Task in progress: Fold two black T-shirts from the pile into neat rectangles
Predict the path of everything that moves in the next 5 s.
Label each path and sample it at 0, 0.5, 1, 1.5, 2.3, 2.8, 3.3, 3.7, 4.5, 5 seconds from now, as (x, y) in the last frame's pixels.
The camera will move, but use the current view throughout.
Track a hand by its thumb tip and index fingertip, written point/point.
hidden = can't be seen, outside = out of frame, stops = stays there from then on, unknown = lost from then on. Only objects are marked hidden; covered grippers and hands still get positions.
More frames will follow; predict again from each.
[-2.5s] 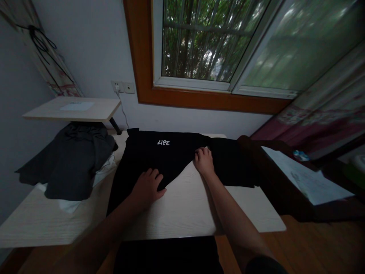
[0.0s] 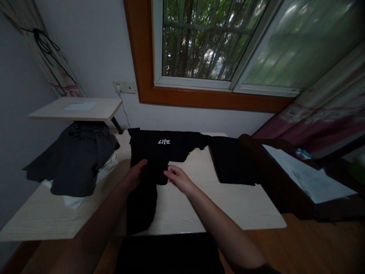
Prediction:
black T-shirt with white LIFE print: (156, 162) (162, 167) (162, 167) (162, 168) (163, 168) stops
left hand: (149, 162)/(151, 164) (149, 169)/(148, 172) (133, 175)/(134, 172) (127, 181)/(125, 170) (122, 177)/(122, 168) (126, 182)/(124, 172) (123, 191)/(124, 177) (125, 183)/(127, 174) (132, 181)/(133, 180) (129, 180)/(133, 180)
right hand: (164, 172)/(168, 175) (195, 183)/(202, 190) (200, 175)/(200, 172) (188, 175)/(189, 170) (209, 172)/(212, 171) (199, 190)/(197, 177) (216, 192)/(202, 182) (208, 191)/(200, 186) (204, 180)/(201, 176) (201, 173)/(196, 171)

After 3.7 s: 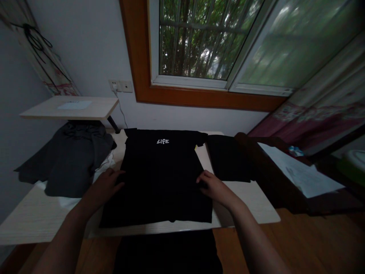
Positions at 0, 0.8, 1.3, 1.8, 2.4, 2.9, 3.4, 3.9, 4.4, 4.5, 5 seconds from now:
black T-shirt with white LIFE print: (162, 167) (162, 168) (162, 169) (159, 185) (160, 188) (160, 193) (160, 194) (159, 194) (159, 194) (159, 194) (159, 200)
left hand: (122, 182)/(124, 173) (130, 180)/(130, 179) (127, 179)/(131, 180) (120, 202)/(121, 205) (131, 177)/(132, 178) (125, 189)/(123, 196) (143, 174)/(145, 170) (140, 169)/(141, 160) (133, 171)/(136, 163) (134, 173)/(138, 169) (129, 184)/(134, 185)
right hand: (205, 189)/(197, 184) (202, 178)/(198, 174) (199, 172)/(194, 170) (201, 189)/(195, 188) (194, 175)/(193, 177) (198, 176)/(196, 179) (194, 169)/(191, 165) (194, 172)/(195, 174) (193, 182)/(195, 180) (195, 183)/(195, 181) (199, 199)/(199, 199)

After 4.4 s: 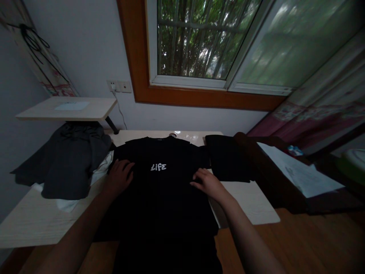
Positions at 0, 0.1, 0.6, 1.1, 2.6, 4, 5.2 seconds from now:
black T-shirt with white LIFE print: (158, 195) (158, 195) (158, 201) (156, 205) (158, 203) stops
left hand: (132, 172)/(135, 164) (133, 174)/(137, 170) (127, 185)/(133, 186) (131, 165)/(135, 164) (144, 148)/(142, 143) (143, 151)/(145, 146) (138, 154)/(136, 146)
right hand: (192, 183)/(194, 181) (194, 183)/(195, 182) (198, 200)/(198, 200) (195, 155)/(193, 154) (175, 152)/(172, 149) (184, 156)/(181, 150) (197, 153)/(194, 148)

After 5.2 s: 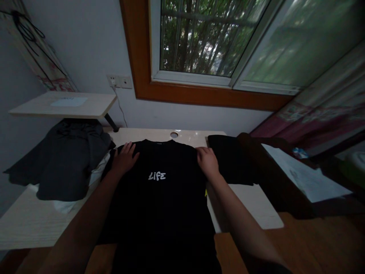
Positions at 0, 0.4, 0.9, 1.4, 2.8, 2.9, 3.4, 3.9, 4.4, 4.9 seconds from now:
left hand: (138, 154)/(136, 145) (138, 154)/(135, 145) (137, 154)/(137, 146) (179, 171)/(182, 163) (177, 166)/(178, 152) (176, 166)/(177, 154) (175, 165)/(180, 158) (178, 167)/(182, 160) (172, 168)/(176, 156) (175, 166)/(180, 160)
right hand: (199, 153)/(196, 148) (208, 161)/(208, 157) (216, 156)/(217, 153) (208, 162)/(216, 153) (204, 187)/(200, 177) (206, 185)/(202, 180) (208, 186)/(204, 184) (198, 189)/(194, 188) (199, 189)/(198, 188) (201, 184)/(199, 188)

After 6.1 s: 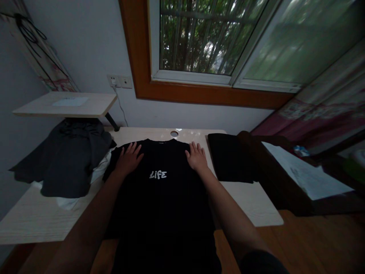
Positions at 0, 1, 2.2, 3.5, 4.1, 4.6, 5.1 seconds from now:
black T-shirt with white LIFE print: (159, 202) (159, 202) (168, 196) stops
left hand: (143, 155)/(141, 146) (144, 159)/(143, 152) (154, 149)/(153, 141) (157, 154)/(156, 145) (155, 149)/(151, 141) (156, 145)/(151, 138) (155, 144)/(150, 137)
right hand: (187, 151)/(191, 144) (192, 157)/(190, 152) (184, 152)/(189, 144) (179, 152)/(182, 145) (180, 152)/(182, 144) (180, 146)/(184, 139) (182, 146)/(185, 139)

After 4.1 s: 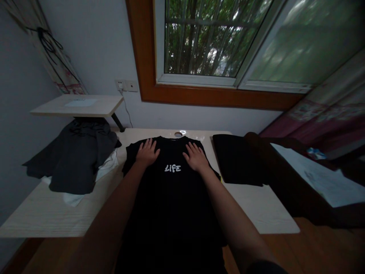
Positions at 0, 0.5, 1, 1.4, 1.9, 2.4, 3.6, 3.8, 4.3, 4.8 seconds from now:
left hand: (159, 150)/(155, 142) (160, 145)/(155, 139) (159, 145)/(155, 138) (158, 144)/(155, 138) (167, 148)/(168, 144) (167, 147)/(167, 140) stops
right hand: (184, 153)/(187, 146) (184, 147)/(188, 140) (186, 147)/(189, 140) (187, 147)/(190, 140) (187, 147)/(190, 140) (183, 149)/(181, 142) (184, 147)/(183, 141) (184, 148)/(183, 141) (172, 152)/(171, 145) (177, 150)/(177, 143)

